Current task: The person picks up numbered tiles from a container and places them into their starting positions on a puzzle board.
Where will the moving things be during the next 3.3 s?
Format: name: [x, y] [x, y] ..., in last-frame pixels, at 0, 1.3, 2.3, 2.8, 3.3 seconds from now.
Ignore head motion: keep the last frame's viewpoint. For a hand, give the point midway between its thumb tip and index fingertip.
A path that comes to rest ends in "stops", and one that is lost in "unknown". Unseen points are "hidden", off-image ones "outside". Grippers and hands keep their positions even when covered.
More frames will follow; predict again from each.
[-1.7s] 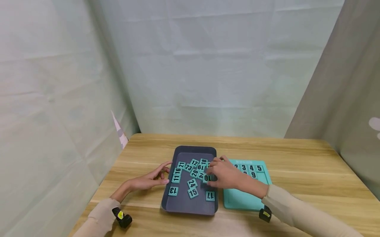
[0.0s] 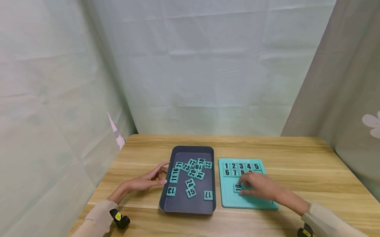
teal number 10 tile: [237, 188] [256, 177] [259, 173] [258, 173] hidden
right hand: [233, 191] [251, 179] [255, 175] [250, 172] [214, 166]

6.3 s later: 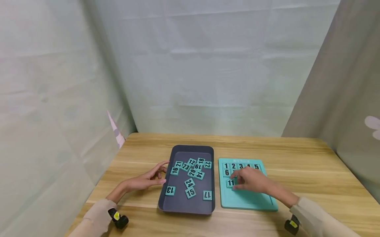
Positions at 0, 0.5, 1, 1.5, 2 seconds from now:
right hand: [226, 185] [226, 184] [225, 185] [224, 179] [199, 159]

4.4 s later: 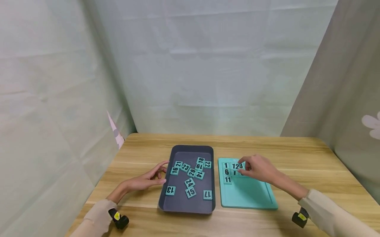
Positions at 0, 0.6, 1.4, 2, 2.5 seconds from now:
teal number 12 tile: [236, 167] [237, 180] stops
right hand: [233, 169] [234, 182] [232, 182] [229, 177] [214, 173]

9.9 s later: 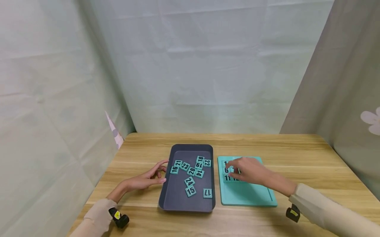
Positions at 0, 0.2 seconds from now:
right hand: [221, 174] [212, 169]

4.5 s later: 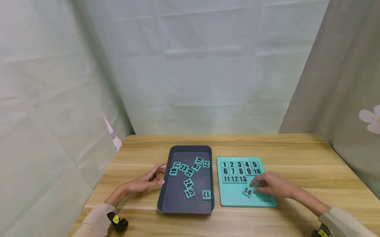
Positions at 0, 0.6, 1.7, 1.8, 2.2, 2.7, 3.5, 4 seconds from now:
teal number 14 tile: [247, 192] [247, 192] [253, 181] [252, 180] [252, 179] [251, 179] hidden hidden
right hand: [246, 190] [243, 192] [250, 183] [250, 183] [249, 183] [249, 183] [220, 175] [202, 169]

